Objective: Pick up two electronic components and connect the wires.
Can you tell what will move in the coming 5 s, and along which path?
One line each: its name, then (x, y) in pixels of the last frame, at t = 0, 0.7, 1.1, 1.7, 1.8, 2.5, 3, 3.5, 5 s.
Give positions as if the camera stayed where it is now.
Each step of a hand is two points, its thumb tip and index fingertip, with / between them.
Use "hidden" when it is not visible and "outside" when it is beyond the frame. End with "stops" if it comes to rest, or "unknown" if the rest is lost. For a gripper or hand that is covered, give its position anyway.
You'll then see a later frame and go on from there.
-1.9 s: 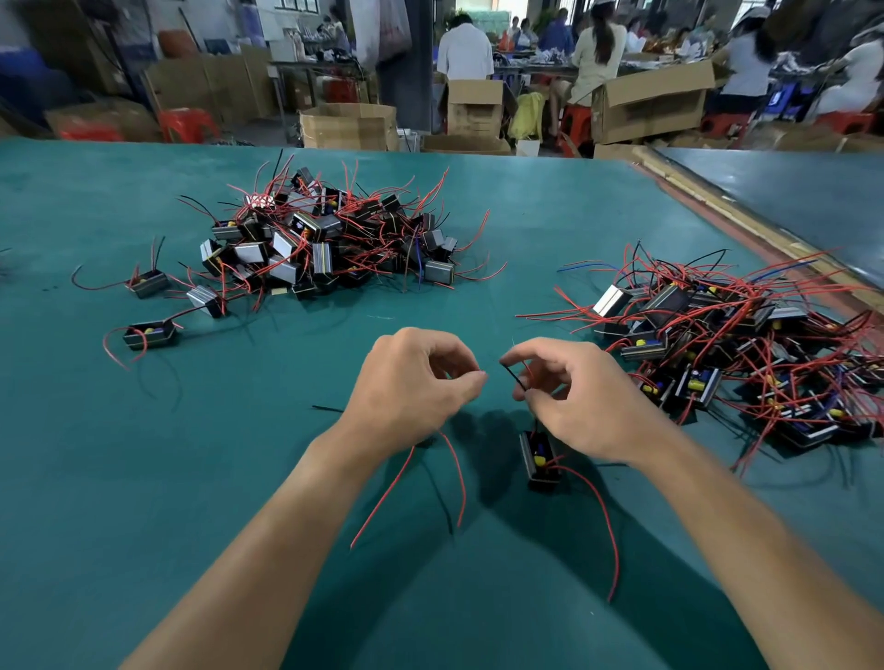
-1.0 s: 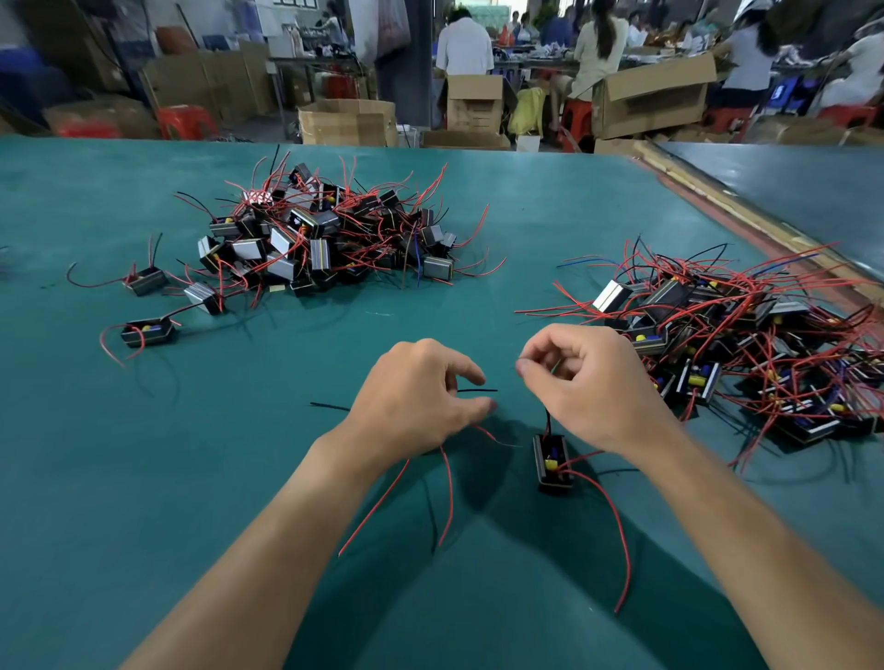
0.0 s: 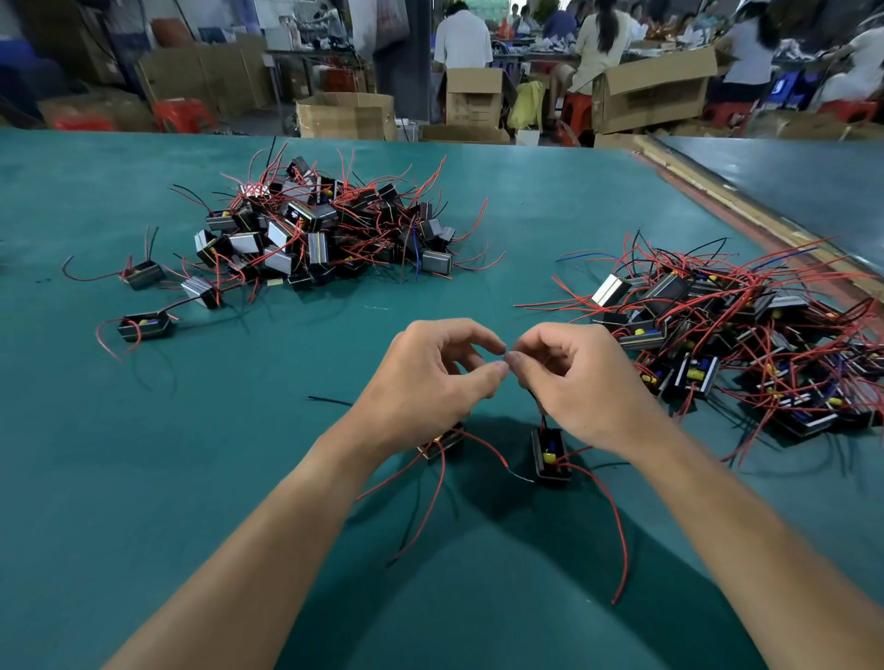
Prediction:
black electronic module with red and black wires: (550, 455) (551, 456) (551, 454) (536, 451) (536, 450) (534, 454) (535, 455) (518, 467) (510, 475)
left hand: (505, 366)/(507, 356) (514, 390)/(504, 389) (517, 383)/(518, 382) (509, 373)/(516, 386) (506, 379)/(510, 393) (526, 389)/(521, 402) (519, 383)/(517, 399) (512, 386)/(521, 400) (509, 381)/(513, 393)
right hand: (506, 354)/(514, 374) (502, 366)/(511, 380) (506, 363)/(521, 368) (512, 363)/(503, 363) (510, 369)/(500, 366) (499, 377)/(501, 369) (507, 369)/(533, 399) (534, 386)/(505, 369) (523, 377)/(529, 388)

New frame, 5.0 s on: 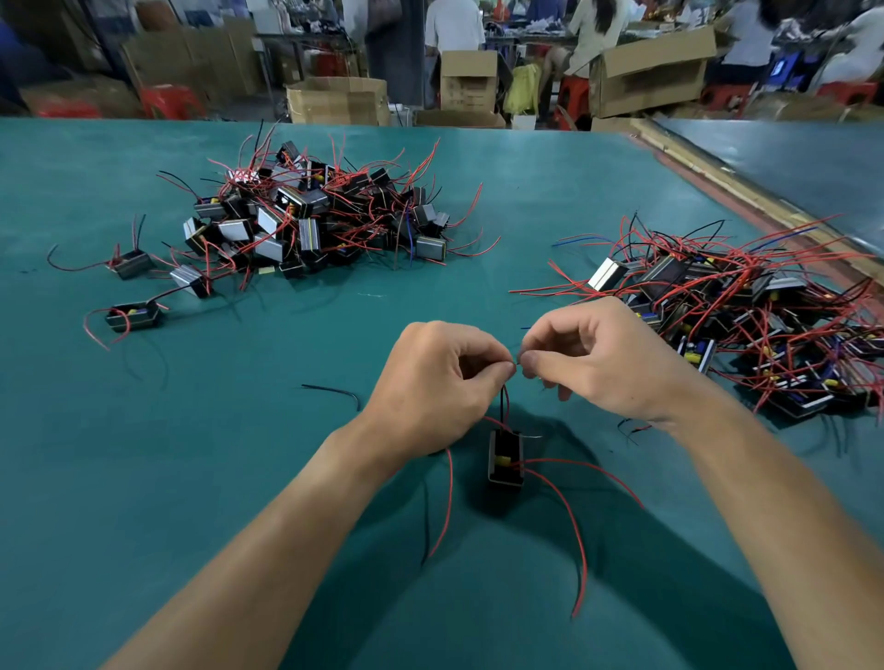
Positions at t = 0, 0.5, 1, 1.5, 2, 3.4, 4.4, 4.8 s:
black electronic module with red and black wires: (506, 459) (505, 457) (505, 455) (504, 456) (503, 457) (510, 425) stops
left hand: (505, 364)/(508, 377) (509, 361)/(516, 373) (512, 361)/(516, 377) (510, 371)/(512, 382) (516, 366)/(521, 380) (482, 334)/(489, 337) (509, 351)/(513, 360) (509, 360)/(509, 364)
right hand: (519, 360)/(524, 370) (529, 366)/(515, 364) (518, 361)/(511, 355) (522, 358)/(536, 380) (520, 341)/(500, 363) (515, 348)/(497, 339) (516, 344)/(499, 336) (520, 349)/(506, 343)

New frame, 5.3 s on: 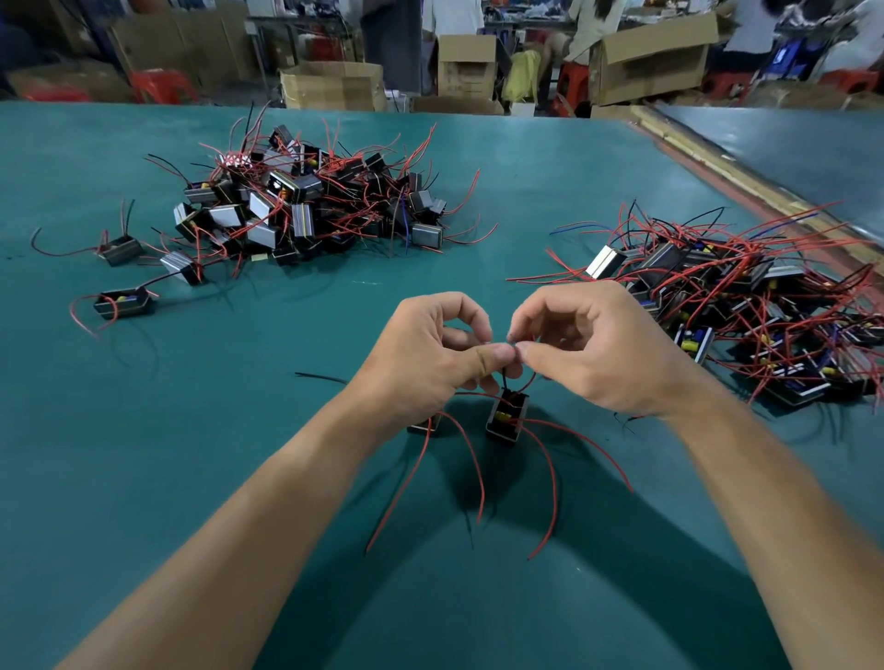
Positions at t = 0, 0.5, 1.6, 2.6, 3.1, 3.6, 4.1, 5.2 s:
black electronic module with red and black wires: (424, 421) (423, 423) hidden hidden hidden (453, 426) (461, 428) (463, 436)
left hand: (506, 353)/(482, 342) (506, 354)/(477, 347) (505, 347)/(509, 339) (507, 380)/(512, 367) (498, 358)/(497, 364) (504, 338)/(508, 359) (505, 345)/(520, 349) (517, 358)/(517, 368)
right hand: (515, 349)/(511, 343) (512, 348)/(509, 356) (513, 340)/(521, 349) (531, 308)/(531, 313) (532, 308)/(531, 311) (504, 333)/(498, 321) (506, 331)/(505, 299) (504, 335)/(510, 336)

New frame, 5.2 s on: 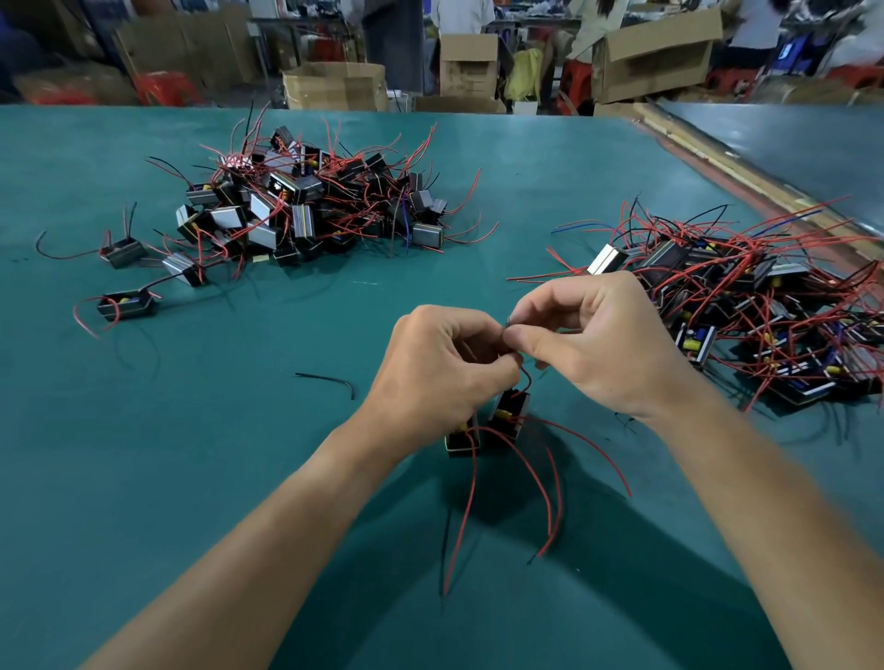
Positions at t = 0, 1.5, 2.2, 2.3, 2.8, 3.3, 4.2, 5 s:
left hand: (516, 358)/(516, 368) (512, 359)/(502, 379) (499, 335)/(508, 345) (500, 337)/(508, 347) (500, 319)/(514, 336) (493, 307)/(501, 337) (493, 322)/(501, 340) (500, 328)/(510, 343)
right hand: (503, 334)/(509, 336) (500, 341)/(509, 351) (518, 321)/(527, 338) (518, 323)/(526, 338) (510, 318)/(519, 334) (508, 320)/(511, 326) (512, 355)/(513, 337) (519, 331)/(511, 326)

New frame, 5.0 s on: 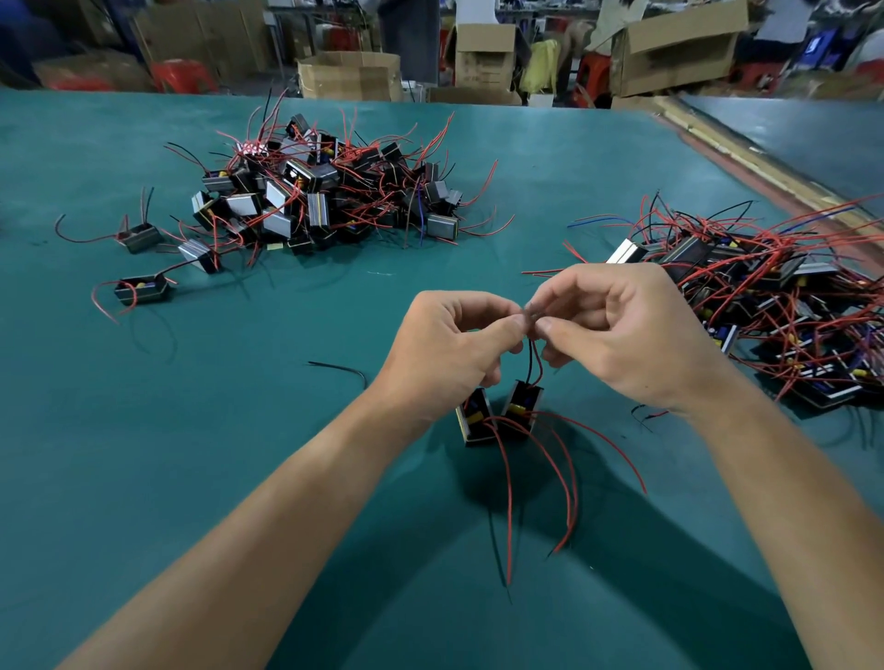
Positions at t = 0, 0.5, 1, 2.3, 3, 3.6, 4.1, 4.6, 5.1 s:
black electronic module with red and black wires: (475, 419) (477, 424) (476, 428) (475, 434) (468, 429) (470, 433) (472, 428) (470, 431) (510, 296)
black electronic module with red and black wires: (519, 407) (521, 410) (524, 411) (521, 411) (522, 408) (539, 442) (538, 434) (533, 413) (557, 301)
left hand: (518, 321)/(528, 336) (525, 331)/(530, 350) (535, 360)/(540, 374) (531, 354)/(533, 364) (520, 342)/(526, 354) (543, 355)/(537, 372) (539, 332)/(528, 349) (509, 307)/(506, 322) (456, 256)/(465, 258)
right hand: (538, 324)/(531, 319) (534, 332)/(530, 331) (534, 360)/(550, 358) (531, 347)/(539, 361) (546, 345)/(541, 346) (537, 351)/(552, 362) (549, 313)/(560, 334) (500, 448)/(502, 381) (547, 286)/(555, 286)

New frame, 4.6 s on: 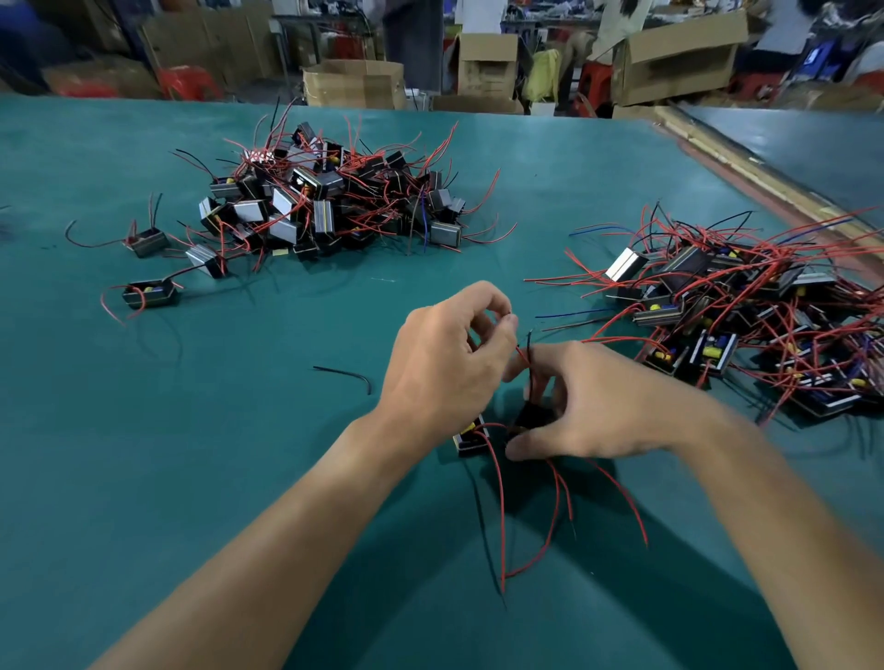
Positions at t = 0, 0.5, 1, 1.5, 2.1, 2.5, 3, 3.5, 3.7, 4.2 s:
black electronic module with red and black wires: (471, 437) (512, 305) hidden hidden hidden hidden hidden hidden hidden hidden
black electronic module with red and black wires: (533, 420) (558, 310) (644, 289) (727, 268) stops
black and silver module with wires: (323, 215) (323, 215) (323, 215) (323, 215) (323, 215) (338, 185) (499, 334) (466, 361) (480, 376) (470, 387)
black and silver module with wires: hidden hidden hidden hidden hidden hidden (482, 347) (505, 389) (512, 386) (513, 387)
left hand: (510, 315)/(508, 330) (459, 265)/(468, 267) (463, 312)/(467, 320) (469, 290)/(456, 338) (344, 225)/(305, 171) (316, 225)/(319, 197) (472, 357)/(519, 322) (471, 370)/(506, 290) (493, 373)/(507, 279) (460, 290)/(461, 311)
right hand: (501, 454)/(503, 387) (548, 295)/(555, 295) (713, 237)/(752, 206) (545, 331)/(549, 290) (524, 350)/(520, 338) (524, 356)/(523, 360) (521, 357)/(515, 316) (503, 368)/(513, 357) (514, 359)/(531, 347) (521, 358)/(517, 364)

